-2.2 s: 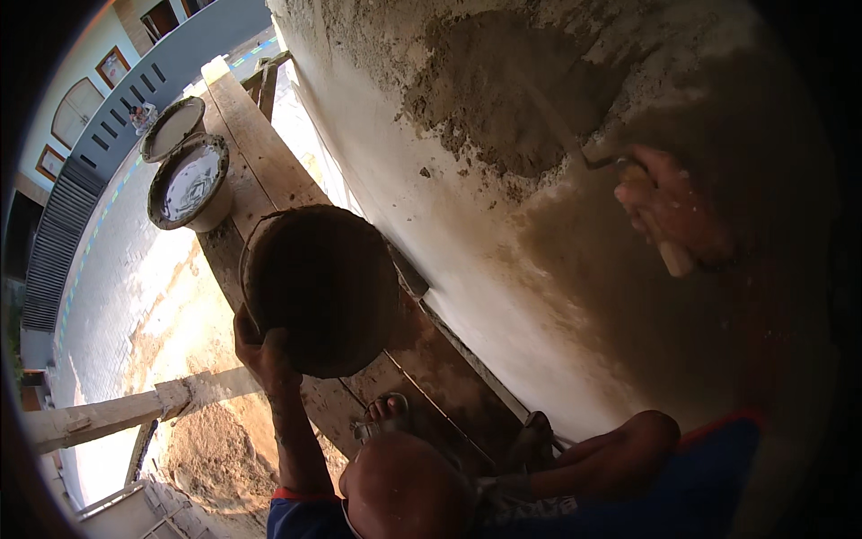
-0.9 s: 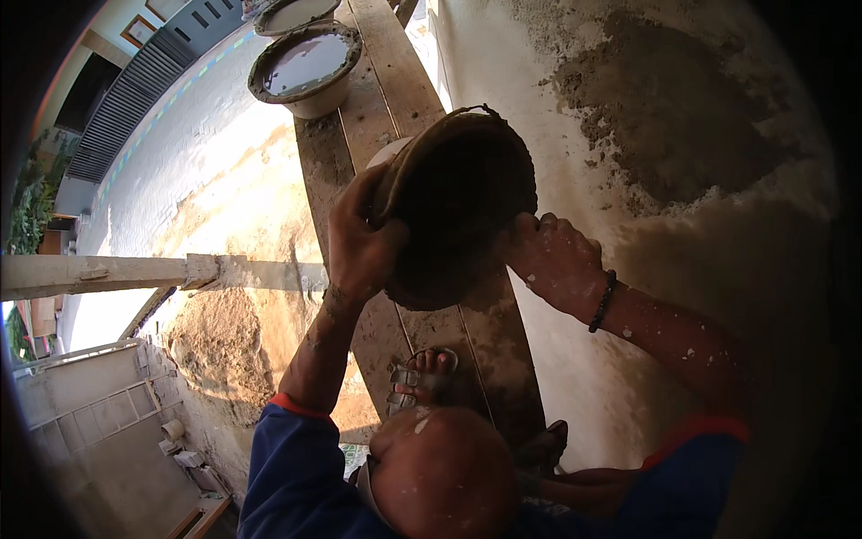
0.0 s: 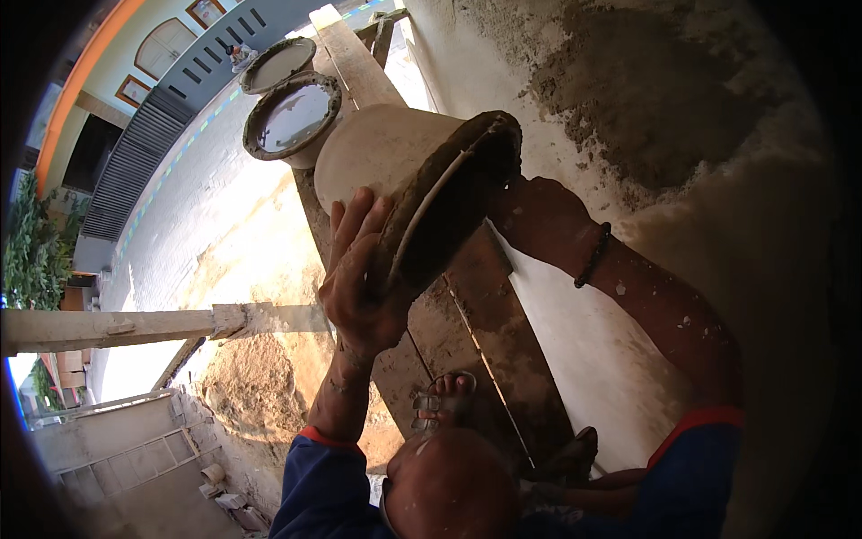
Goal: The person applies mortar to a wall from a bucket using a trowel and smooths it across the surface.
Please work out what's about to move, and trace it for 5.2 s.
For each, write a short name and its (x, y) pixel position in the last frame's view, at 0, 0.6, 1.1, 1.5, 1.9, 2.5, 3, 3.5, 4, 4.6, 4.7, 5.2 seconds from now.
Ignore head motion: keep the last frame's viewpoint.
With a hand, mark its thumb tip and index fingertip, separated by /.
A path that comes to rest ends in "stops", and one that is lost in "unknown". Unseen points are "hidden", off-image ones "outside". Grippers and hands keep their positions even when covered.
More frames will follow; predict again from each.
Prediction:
steel trowel with wooden handle: (478, 199) (448, 275) (487, 177) (729, 41) (590, 220) (463, 212) (443, 174) (477, 221) (487, 217) (478, 234) (478, 201) (490, 214)
mortar-caked plastic bucket with wire handle: (415, 195) (414, 213) (372, 272) (375, 269) (405, 236) (415, 216) (400, 207) (424, 206) (434, 194) (422, 177) (400, 193) (415, 189)
left hand: (397, 261)/(370, 213) (355, 260)/(335, 214) (322, 303)/(306, 264) (331, 309)/(315, 270) (360, 277)/(336, 238) (382, 269)/(356, 216) (347, 259)/(321, 214) (359, 248)/(339, 194) (388, 248)/(367, 184) (379, 233)/(338, 192) (367, 245)/(329, 205) (391, 241)/(363, 206)
right hand: (501, 220)/(487, 199) (479, 309)/(468, 284) (595, 261)/(581, 163) (732, 57)/(734, 45) (629, 248)/(625, 236) (497, 223)/(485, 199) (499, 217)/(480, 189) (523, 230)/(499, 200) (530, 236)/(508, 202) (518, 250)/(500, 221) (544, 242)/(524, 210) (516, 234)/(508, 219)

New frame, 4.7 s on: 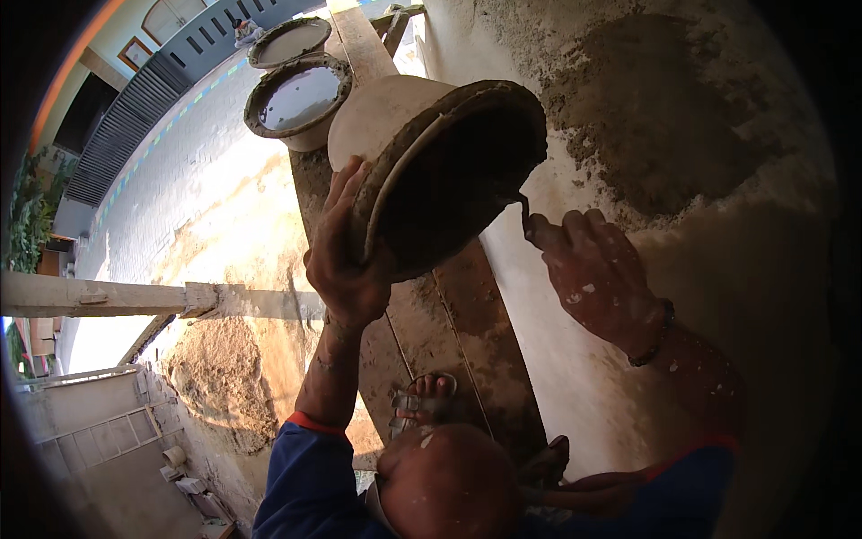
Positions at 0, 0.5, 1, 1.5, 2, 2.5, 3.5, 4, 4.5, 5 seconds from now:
steel trowel with wooden handle: (509, 199) (510, 214) (463, 271) (499, 297) (734, 147) (584, 286) (552, 314) (597, 359) (591, 358) (580, 320)
mortar-caked plastic bucket with wire handle: (438, 175) (451, 175) (428, 180) (357, 199) (280, 270) (254, 329) (331, 412) hidden hidden hidden
mortar-caked plastic bucket with wire handle: (299, 102) (299, 102) (299, 102) (299, 102) (299, 102) (299, 102) (299, 102) (318, 87) (337, 120) (373, 196)
left hand: (396, 223)/(363, 173) (423, 223)/(401, 181) (362, 211)/(349, 165) (285, 286)/(272, 247) (252, 303)/(239, 289) (254, 362)/(241, 365) (296, 212)/(288, 213) (308, 109)/(314, 118) (321, 154)/(331, 155) (363, 247)/(370, 241)
right hand: (566, 251)/(552, 216) (532, 237)/(527, 222) (498, 287)/(487, 284) (619, 320)/(603, 239) (755, 189)/(747, 172) (599, 293)/(595, 274) (576, 328)/(578, 311) (615, 376)/(621, 360) (610, 378)/(616, 362) (612, 347)/(613, 324)

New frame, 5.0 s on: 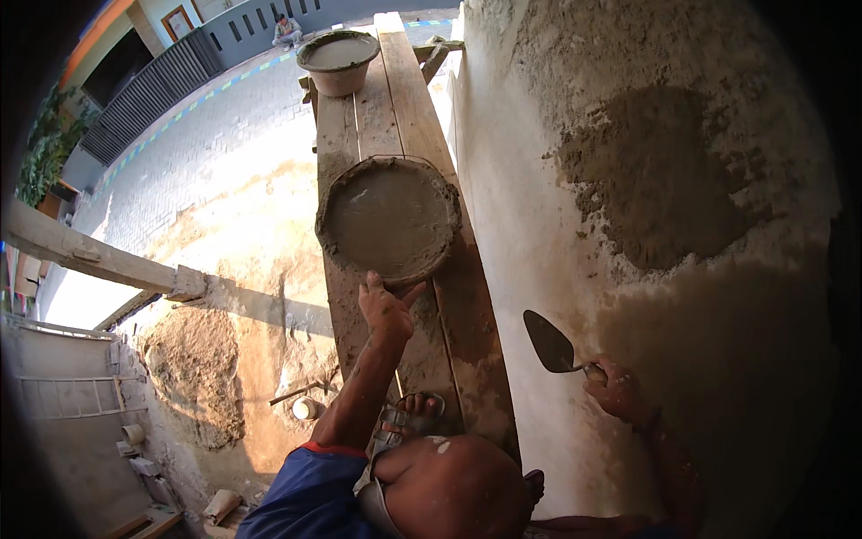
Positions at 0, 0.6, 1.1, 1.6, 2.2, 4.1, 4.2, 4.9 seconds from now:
steel trowel with wooden handle: (563, 357) (469, 279) (436, 196) (423, 224) (415, 205) (432, 225) (429, 226) (415, 259)
mortar-caked plastic bucket with wire handle: (389, 221) (385, 242) (382, 240) (375, 241) (377, 237) (368, 238) (370, 238) (385, 234)
left hand: (369, 268)/(374, 264) (368, 304)/(381, 303) (352, 289)/(324, 274) (360, 294)/(327, 273) (344, 272)/(315, 257) (332, 264)/(319, 248) stops
right hand: (592, 382)/(593, 363) (495, 314)/(496, 307) (455, 215)/(456, 214) (458, 253)/(454, 234) (440, 213)/(438, 207) (461, 259)/(455, 241) (459, 265)/(453, 246) (438, 286)/(437, 283)

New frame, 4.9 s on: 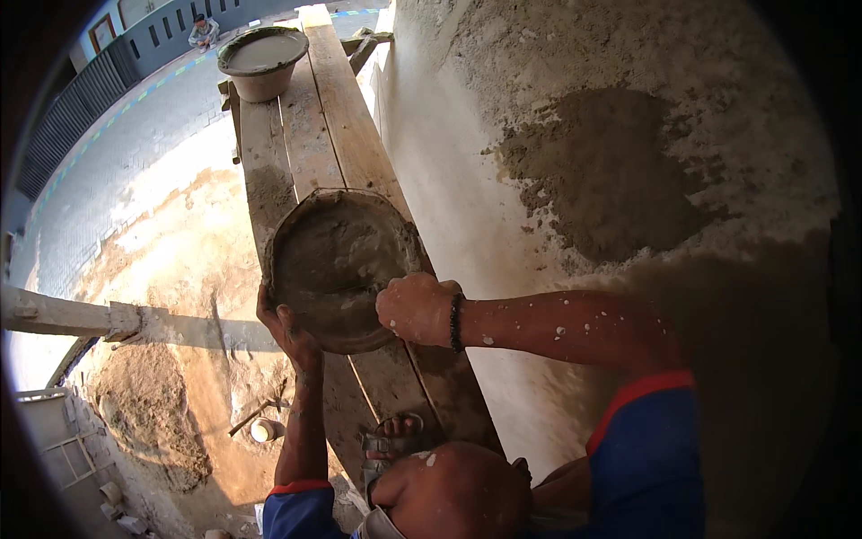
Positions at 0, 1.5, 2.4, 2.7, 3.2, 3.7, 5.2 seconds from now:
steel trowel with wooden handle: (374, 288) (394, 290) (383, 274) (386, 281) (348, 220) (375, 232) (388, 300)
right hand: (404, 314)/(402, 311) (398, 299)/(404, 302) (423, 294)/(401, 275) (420, 306)/(403, 291) (386, 238)/(385, 239) (434, 242)/(435, 241) (398, 308)/(399, 304)

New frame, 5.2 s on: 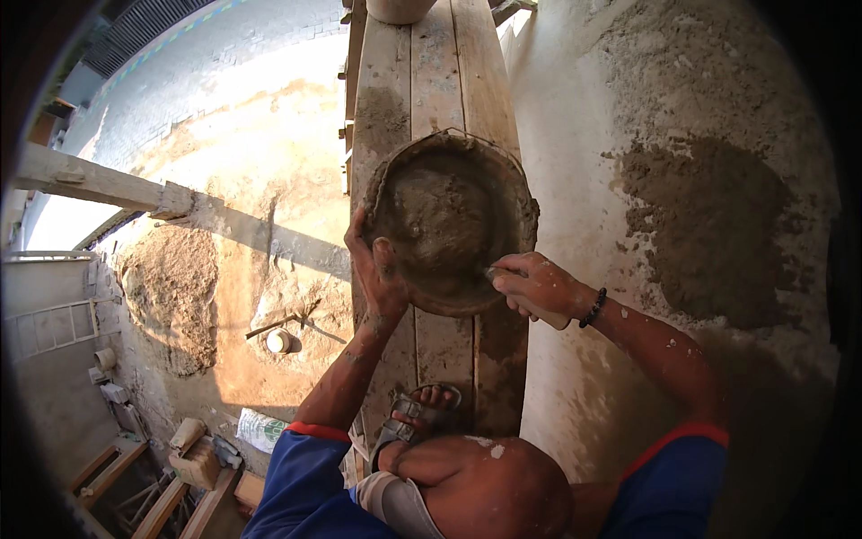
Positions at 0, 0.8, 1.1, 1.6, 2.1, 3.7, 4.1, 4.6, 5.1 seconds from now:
steel trowel with wooden handle: (485, 269) (483, 229) (480, 214) (467, 199) (444, 200) (484, 260) (494, 218) (488, 226) (528, 197)
mortar-caked plastic bucket with wire handle: (448, 224) (453, 226) (489, 221) (489, 221) (489, 221) (451, 224) stops
left hand: (381, 241)/(359, 210) (363, 238)/(351, 209) (332, 248)/(314, 218) (346, 238)/(322, 210) (328, 265)/(304, 242) (367, 230)/(357, 207) (362, 231)/(357, 208) (341, 256)/(333, 238) (372, 262)/(350, 248)
right hand: (495, 282)/(492, 277) (509, 280)/(502, 249) (485, 261)/(488, 241) (456, 254)/(463, 247) (436, 245)/(438, 228) (493, 267)/(492, 272) (525, 257)/(523, 229) (519, 261)/(517, 255) (576, 229)/(572, 210)

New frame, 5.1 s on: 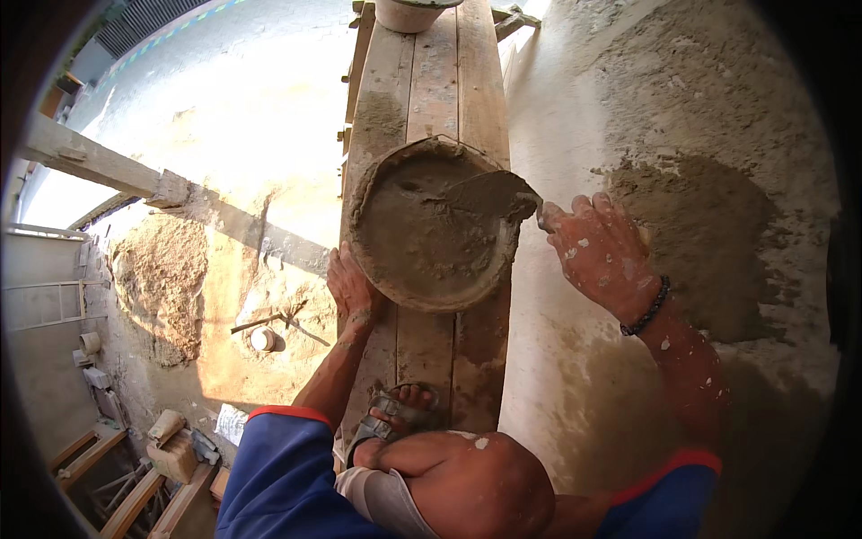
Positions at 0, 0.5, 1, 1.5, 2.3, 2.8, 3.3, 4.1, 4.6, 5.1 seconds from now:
steel trowel with wooden handle: (515, 201) (475, 254) (481, 256) (507, 234) (821, 302) (506, 206) (476, 247) (616, 181) (617, 201) (468, 254)
right hand: (559, 233)/(555, 216) (484, 257)/(487, 259) (501, 272)/(500, 272) (522, 279)/(540, 246) (823, 339)/(827, 329) (535, 240)/(533, 212) (499, 275)/(498, 251) (637, 213)/(629, 211) (644, 249)/(652, 214) (487, 269)/(476, 246)

